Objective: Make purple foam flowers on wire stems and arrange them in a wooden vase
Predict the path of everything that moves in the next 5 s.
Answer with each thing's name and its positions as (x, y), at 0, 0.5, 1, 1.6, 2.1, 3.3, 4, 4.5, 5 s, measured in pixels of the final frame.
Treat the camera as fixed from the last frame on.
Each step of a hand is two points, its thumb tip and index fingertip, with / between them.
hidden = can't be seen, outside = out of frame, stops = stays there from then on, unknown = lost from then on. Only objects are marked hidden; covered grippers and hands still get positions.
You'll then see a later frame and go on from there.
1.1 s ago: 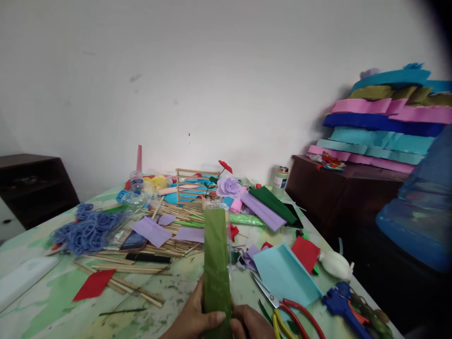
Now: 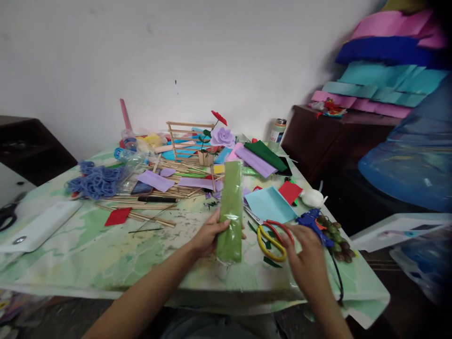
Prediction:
green folded craft paper strip: (231, 212) (252, 216) (243, 232) (234, 226) (226, 218) (201, 224) (206, 225) (228, 231) (250, 225)
clear plastic wrapper: (231, 213) (253, 216) (243, 232) (234, 226) (226, 217) (197, 219) (189, 205) (116, 164) (116, 171)
left hand: (233, 224)/(234, 213) (251, 233)/(252, 211) (246, 232)/(244, 209) (229, 222)/(236, 209) (206, 226)/(220, 222) (192, 213)/(199, 211) (180, 202)/(193, 206) (106, 160)/(119, 162) (108, 140)/(112, 140)
right hand: (287, 235)/(285, 227) (258, 233)/(255, 230) (257, 234)/(254, 247) (246, 229)/(242, 227) (236, 225)/(230, 228) (223, 249)/(226, 231) (224, 253)/(225, 235) (239, 258)/(241, 244) (252, 243)/(256, 230)

